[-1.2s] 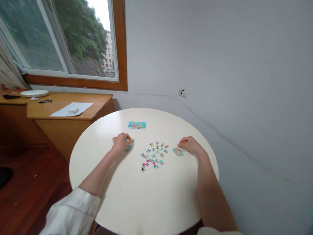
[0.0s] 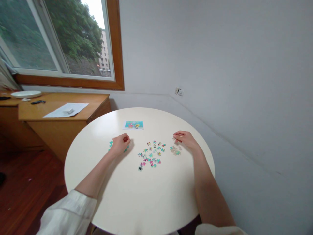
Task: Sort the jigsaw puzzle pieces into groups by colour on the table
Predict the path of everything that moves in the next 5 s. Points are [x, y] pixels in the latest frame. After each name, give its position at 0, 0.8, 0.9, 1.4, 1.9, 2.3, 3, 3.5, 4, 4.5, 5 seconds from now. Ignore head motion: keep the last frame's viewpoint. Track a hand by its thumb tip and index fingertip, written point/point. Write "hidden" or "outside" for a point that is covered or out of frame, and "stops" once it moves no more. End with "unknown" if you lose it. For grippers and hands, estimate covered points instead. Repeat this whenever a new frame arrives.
pink puzzle piece: [174, 138] [147, 143] [146, 144] [141, 147] stops
light green puzzle piece: hidden hidden hidden hidden hidden hidden [175, 144] [157, 138] [143, 145] stops
left hand: [128, 140]/[128, 142] [141, 144]/[142, 147] [143, 145]/[143, 149] [139, 145]/[139, 149] [137, 148]/[136, 152] [137, 149]/[135, 152] [134, 141]/[134, 145] [138, 141]/[137, 145] [143, 145]/[141, 150] stops
right hand: [172, 137]/[174, 137] [146, 144]/[150, 141] [145, 145]/[149, 141] [149, 143]/[152, 141] [170, 132]/[172, 132] [177, 142]/[177, 142] [175, 144]/[179, 145] [157, 138]/[158, 138] [146, 145]/[145, 147] [147, 140]/[144, 139] [146, 143]/[145, 146]

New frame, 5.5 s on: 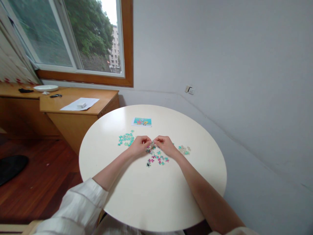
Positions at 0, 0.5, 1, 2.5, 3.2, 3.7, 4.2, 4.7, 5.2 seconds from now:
light green puzzle piece: [152, 142] [143, 137] [139, 139] hidden hidden hidden hidden hidden hidden
turquoise puzzle piece: hidden hidden hidden [185, 147] [183, 135] [176, 133] [152, 143] [151, 142] [135, 131]
left hand: [152, 142]/[151, 145] [140, 135]/[140, 139] [138, 139]/[137, 141] [139, 137]/[137, 141] [139, 137]/[137, 140] [142, 136]/[141, 139] [151, 146]/[153, 142] [149, 144]/[152, 142] [136, 131]/[135, 132]
right hand: [154, 141]/[153, 144] [163, 136]/[162, 139] [177, 133]/[177, 136] [184, 148]/[186, 147] [183, 135]/[184, 134] [176, 134]/[176, 132] [153, 143]/[156, 141] [151, 144]/[154, 143] [173, 136]/[173, 135]

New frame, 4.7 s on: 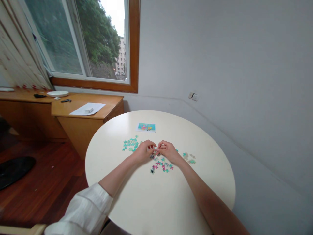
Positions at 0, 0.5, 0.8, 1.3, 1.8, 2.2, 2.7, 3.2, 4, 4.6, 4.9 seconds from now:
turquoise puzzle piece: [156, 148] [140, 136] [142, 136] [139, 136] stops
mint green puzzle piece: hidden hidden hidden hidden [187, 153] [169, 145] [155, 150] [135, 154] [133, 153] hidden hidden
light green puzzle piece: hidden hidden hidden hidden hidden hidden hidden hidden [186, 156] [166, 144] [150, 153]
left hand: [153, 150]/[156, 148] [140, 136]/[140, 137] [141, 139]/[140, 138] [142, 130]/[141, 132] unknown
right hand: [156, 150]/[159, 148] [178, 142]/[178, 141] [188, 145]/[188, 145] [189, 154]/[189, 152] [187, 155]/[188, 154] [171, 147]/[171, 145] [161, 150]/[160, 148] [182, 145]/[180, 145] [187, 160]/[186, 156] [166, 148]/[168, 147] [150, 155]/[152, 152]

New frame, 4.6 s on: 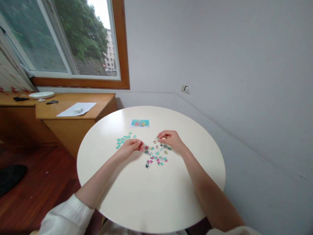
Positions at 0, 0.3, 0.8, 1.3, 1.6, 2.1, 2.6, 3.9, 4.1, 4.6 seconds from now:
light green puzzle piece: [157, 138] [142, 148] [143, 146] [143, 147] [143, 151] [144, 158] [129, 142] hidden hidden hidden
green puzzle piece: hidden [185, 147] [185, 147] [185, 147] [185, 147] [185, 147] [184, 146] [158, 135] [149, 141] [145, 146]
left hand: [143, 142]/[143, 146] [144, 145]/[142, 148] [143, 143]/[142, 147] [143, 146]/[142, 148] [143, 151]/[143, 152] [146, 156]/[144, 159] [131, 142]/[130, 144] [138, 140]/[133, 145] [143, 144]/[141, 148] [148, 148]/[147, 145]
right hand: [158, 142]/[160, 141] [142, 150]/[144, 147] [144, 149]/[144, 142] [144, 148]/[144, 142] [155, 138]/[156, 133] [184, 142]/[183, 142] [185, 148]/[186, 148] [160, 138]/[162, 136] [153, 142]/[155, 140] [148, 148]/[150, 146]

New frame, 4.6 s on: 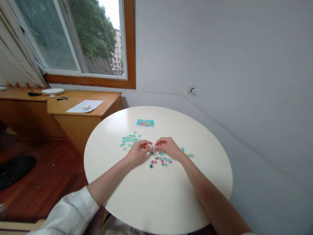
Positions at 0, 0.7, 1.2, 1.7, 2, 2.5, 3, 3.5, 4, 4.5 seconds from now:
green puzzle piece: [154, 146] [152, 148] [152, 148] [148, 155] [150, 156] [151, 156] [151, 157] [151, 151] hidden hidden
light green puzzle piece: hidden hidden hidden [190, 156] [190, 156] [191, 155] [191, 149] [176, 139] [158, 146] [157, 148]
left hand: [154, 149]/[153, 145] [152, 148]/[150, 151] [152, 147]/[150, 153] [147, 154]/[141, 157] [147, 155]/[142, 158] [149, 156]/[142, 158] [149, 157]/[141, 158] [150, 150]/[144, 154] [152, 153]/[157, 152] [152, 152]/[156, 151]
right hand: [154, 148]/[156, 147] [154, 149]/[154, 148] [154, 149]/[155, 149] [185, 135]/[186, 137] [189, 149]/[191, 149] [192, 157]/[192, 155] [190, 150]/[192, 154] [175, 140]/[179, 143] [160, 147]/[161, 149] [157, 145]/[157, 147]

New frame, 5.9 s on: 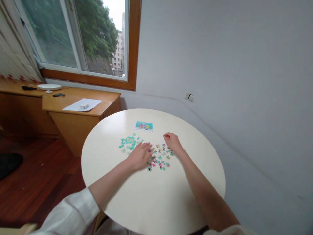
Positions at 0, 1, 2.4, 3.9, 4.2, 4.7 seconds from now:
turquoise puzzle piece: [180, 153] [181, 152] [167, 143] [143, 152] [139, 158] [138, 157]
left hand: [152, 153]/[153, 147] [163, 162]/[161, 151] [153, 146]/[153, 147] [144, 150]/[143, 150] [141, 156]/[140, 157] [140, 156]/[139, 157]
right hand: [165, 137]/[162, 138] [181, 154]/[181, 152] [168, 141]/[165, 143] [148, 148]/[147, 147] [150, 148]/[148, 149] [150, 149]/[148, 151]

